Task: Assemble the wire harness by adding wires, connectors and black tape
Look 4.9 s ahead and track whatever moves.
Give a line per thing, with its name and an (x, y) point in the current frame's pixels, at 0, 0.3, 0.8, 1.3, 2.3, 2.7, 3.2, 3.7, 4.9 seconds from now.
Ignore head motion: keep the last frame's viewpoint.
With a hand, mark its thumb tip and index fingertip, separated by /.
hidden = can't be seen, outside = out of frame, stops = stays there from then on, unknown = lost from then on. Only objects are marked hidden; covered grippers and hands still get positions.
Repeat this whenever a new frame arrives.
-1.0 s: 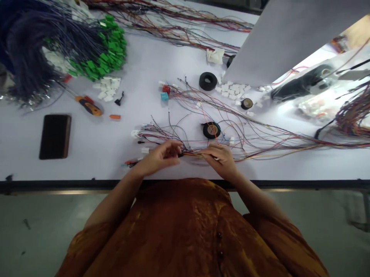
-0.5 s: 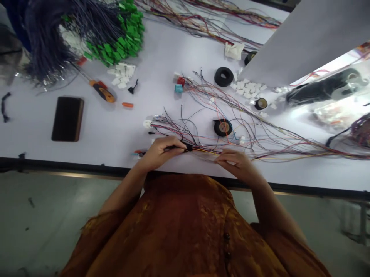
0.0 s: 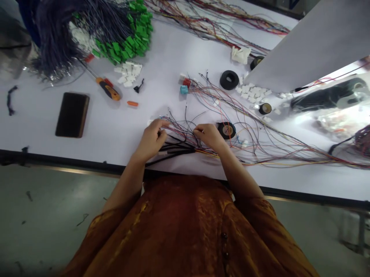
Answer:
left hand: (162, 131)/(169, 123) (158, 129)/(164, 119) (159, 132)/(163, 131) (158, 137)/(162, 136) (158, 137)/(159, 138) (175, 138)/(184, 128) (191, 120)/(184, 104) (185, 113)/(178, 101) (175, 107)/(176, 113)
right hand: (196, 130)/(194, 134) (195, 131)/(192, 132) (182, 119)/(179, 122) (187, 117)/(185, 118) (211, 124)/(211, 130) (212, 128)/(210, 131) (212, 133)/(210, 136) (207, 137)/(207, 142) (182, 122)/(182, 114)

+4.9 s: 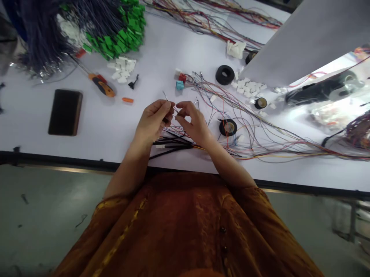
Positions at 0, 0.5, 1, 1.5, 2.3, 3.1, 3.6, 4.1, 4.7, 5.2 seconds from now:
left hand: (171, 101)/(172, 107) (147, 108)/(152, 115) (149, 112)/(149, 121) (148, 117)/(152, 117) (158, 122)/(159, 122) (151, 118)/(152, 115) (155, 103)/(157, 113) (163, 107)/(161, 112) (178, 115)/(172, 125) (178, 114)/(169, 124)
right hand: (178, 117)/(178, 108) (160, 115)/(163, 121) (164, 122)/(167, 129) (166, 123)/(168, 130) (169, 123)/(169, 128) (162, 113)/(162, 117) (157, 113)/(159, 117) (175, 122)/(175, 132) (167, 98)/(167, 98) (157, 84)/(161, 94)

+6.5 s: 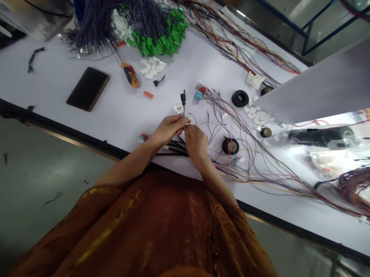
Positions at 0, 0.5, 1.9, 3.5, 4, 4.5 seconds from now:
black tape roll with tan core: (231, 146) (231, 146) (231, 146) hidden (214, 132) (194, 126)
left hand: (190, 120)/(189, 124) (190, 124)/(185, 128) (187, 122)/(185, 126) (177, 125)/(175, 126) (178, 123)/(175, 126) (180, 123)/(177, 126)
right hand: (186, 127)/(184, 132) (185, 107)/(183, 106) (174, 94)/(178, 103) unknown

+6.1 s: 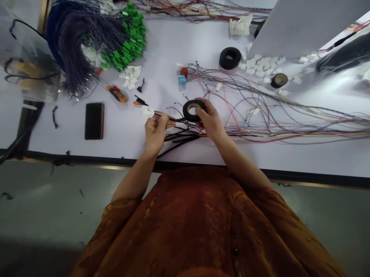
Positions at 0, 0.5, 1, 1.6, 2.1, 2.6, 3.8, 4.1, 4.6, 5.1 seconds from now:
multicolored wire harness: (210, 135) (209, 132) (211, 131) (210, 131) (212, 132) (212, 132) (213, 139) (211, 142) (210, 140) (214, 139)
black tape roll with tan core: (194, 110) (178, 126) (178, 121) (179, 120) (197, 129) hidden (200, 122) (194, 134) (189, 108) (173, 96)
left hand: (170, 114)/(172, 116) (187, 110)/(184, 117) (188, 134)/(193, 130) (185, 137)/(190, 136) (182, 111)/(181, 117) unknown
right hand: (193, 107)/(194, 100) (184, 142)/(185, 123) (188, 113)/(191, 117) (180, 121)/(179, 113) (196, 133)/(197, 115) (194, 119)/(189, 116) (196, 122)/(196, 122) (192, 131)/(192, 135) (173, 98)/(179, 100) (189, 130)/(187, 128)

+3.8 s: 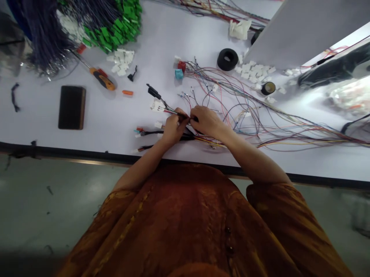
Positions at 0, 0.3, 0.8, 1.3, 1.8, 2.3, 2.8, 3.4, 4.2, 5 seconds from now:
black tape roll with tan core: (195, 121) (189, 132) (185, 106) (170, 91) (170, 91) (155, 78) (150, 75) stops
left hand: (188, 118)/(187, 119) (184, 125)/(183, 123) (182, 125)/(181, 125) (179, 122)/(180, 128) (167, 118)/(166, 122) (167, 93)/(167, 92) (181, 136)/(184, 127) (172, 118)/(174, 116) (182, 75)/(181, 66) (189, 65)/(187, 60)
right hand: (192, 121)/(191, 121) (187, 129)/(186, 133) (169, 93)/(176, 96) (184, 127)/(182, 125) (184, 131)/(182, 125) (184, 144)/(184, 135) (191, 145)/(190, 138) (192, 143)/(189, 137) (197, 63)/(196, 63) (209, 66)/(207, 67)

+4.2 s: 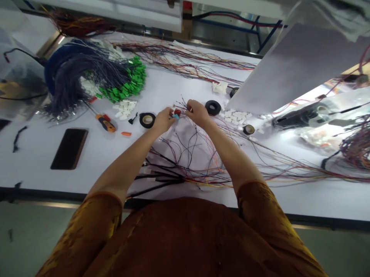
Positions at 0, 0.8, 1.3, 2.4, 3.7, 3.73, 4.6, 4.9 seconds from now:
multicolored wire harness: (198, 175) (198, 176) (199, 176) (196, 183) (189, 185) (189, 185) (194, 178) (195, 177)
light blue wired connector: (175, 117) hidden hidden (159, 117) (154, 169) (155, 169) hidden hidden
left hand: (175, 119)/(174, 112) (180, 112)/(179, 107) (183, 111)/(188, 108) (165, 118)/(163, 120) (151, 166)/(159, 161) (152, 166)/(159, 162) (166, 160)/(172, 157) (165, 160)/(171, 158)
right hand: (187, 112)/(186, 111) (198, 112)/(196, 112) (197, 112)/(193, 113) (217, 129)/(213, 131) (160, 174)/(163, 178) (160, 174)/(163, 178) (177, 151)/(175, 152) (177, 144)/(176, 144)

